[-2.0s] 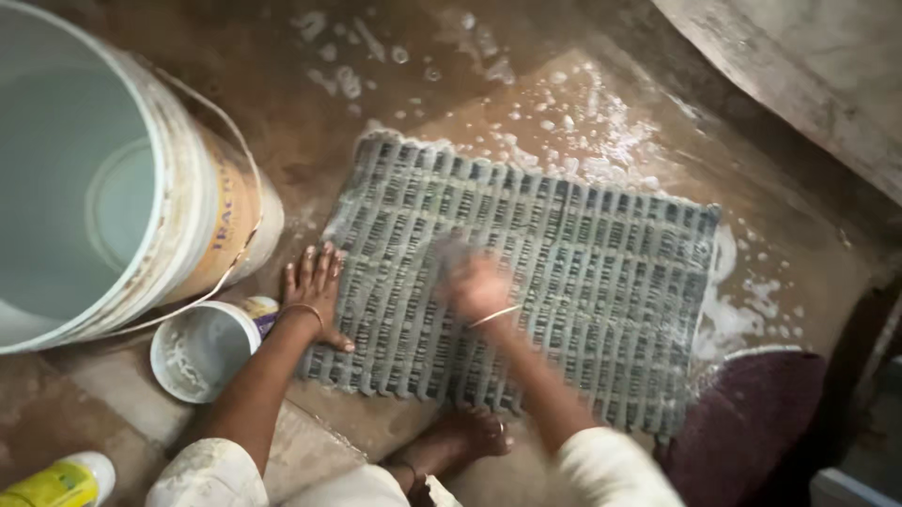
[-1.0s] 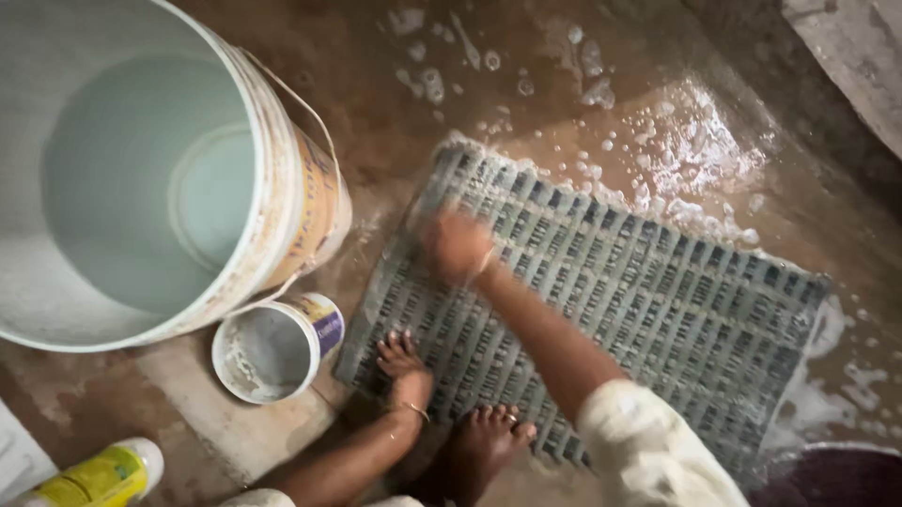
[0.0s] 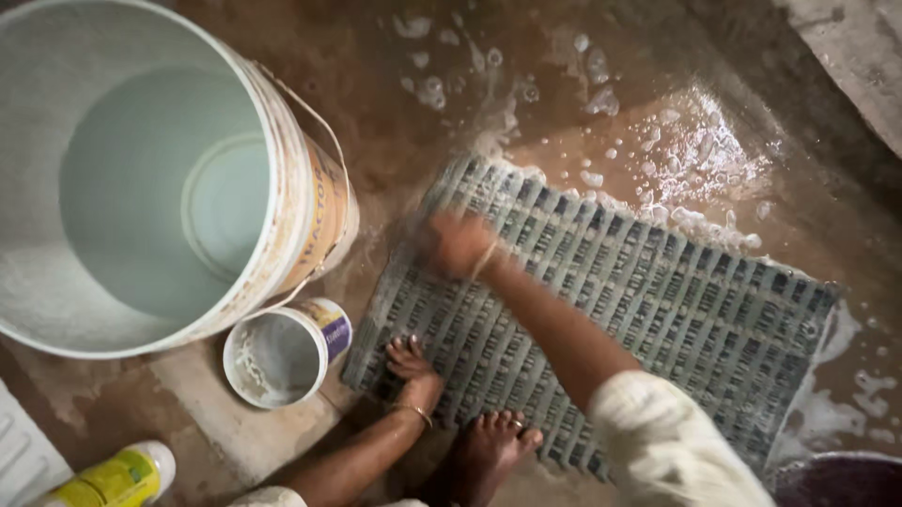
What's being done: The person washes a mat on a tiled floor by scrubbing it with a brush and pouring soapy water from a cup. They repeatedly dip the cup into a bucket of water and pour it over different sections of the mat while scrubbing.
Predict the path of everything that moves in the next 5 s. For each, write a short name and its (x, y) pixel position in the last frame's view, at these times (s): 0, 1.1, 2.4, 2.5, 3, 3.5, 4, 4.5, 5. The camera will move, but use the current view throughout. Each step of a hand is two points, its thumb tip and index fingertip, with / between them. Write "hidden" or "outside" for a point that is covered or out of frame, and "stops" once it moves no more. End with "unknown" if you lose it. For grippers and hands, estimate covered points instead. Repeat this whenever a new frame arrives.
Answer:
small grey scrub brush: (426, 238) (610, 295) (579, 284) (710, 308) (458, 287) (560, 255) (759, 306) (616, 266) (486, 278)
grey-green woven mat: (589, 324) (583, 332) (583, 365) stops
left hand: (418, 367)/(411, 343) (429, 254)/(390, 233) (407, 303)/(380, 304) (406, 297)/(382, 298) (410, 313)/(424, 279) (404, 296)/(415, 262) (410, 296)/(419, 262) (413, 292)/(422, 258) (407, 300)/(420, 265)
right hand: (433, 268)/(426, 243) (593, 322)/(612, 291) (553, 311)/(552, 300) (680, 315)/(703, 302) (447, 304)/(452, 284) (529, 267)/(568, 244) (717, 297)/(762, 309) (587, 286)/(587, 281) (476, 302)/(483, 265)

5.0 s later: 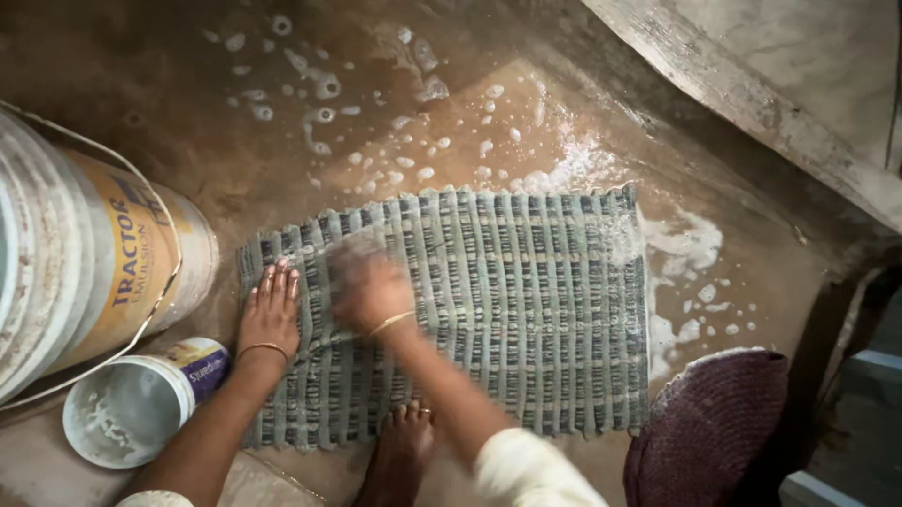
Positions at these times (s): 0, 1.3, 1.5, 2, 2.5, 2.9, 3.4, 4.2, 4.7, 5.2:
small grey scrub brush: (352, 265) (594, 276) (377, 280) (663, 356) (623, 320) (520, 412) (582, 418) (654, 394) (584, 394) (472, 388)
left hand: (287, 308)/(292, 269) (283, 305)/(293, 268) (289, 304)/(301, 268) (291, 306)/(300, 268) (288, 302)/(300, 266) (435, 381)/(449, 334) (413, 398)/(426, 349) (407, 397)/(420, 346) (410, 402)/(417, 347) (405, 390)/(417, 339)
right hand: (348, 291)/(344, 253) (521, 286)/(550, 271) (360, 311)/(371, 266) (613, 331)/(642, 330) (594, 333)/(627, 305) (508, 436)/(521, 393) (567, 436)/(590, 399) (633, 403)/(660, 386) (558, 406)/(576, 368) (469, 411)/(473, 368)

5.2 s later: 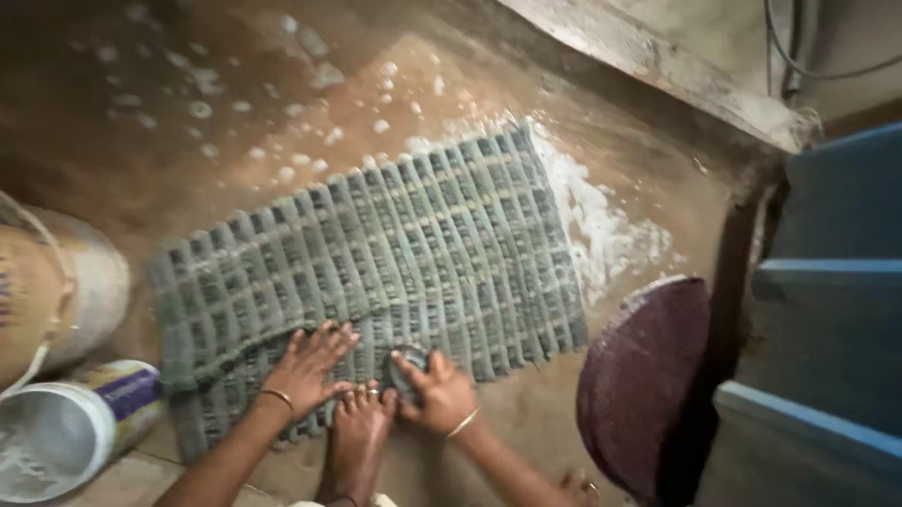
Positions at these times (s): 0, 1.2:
small grey scrub brush: (409, 369) (560, 318)
left hand: (348, 388)/(352, 337) (305, 338)/(305, 303)
right hand: (410, 392)/(406, 349) (534, 325)/(599, 312)

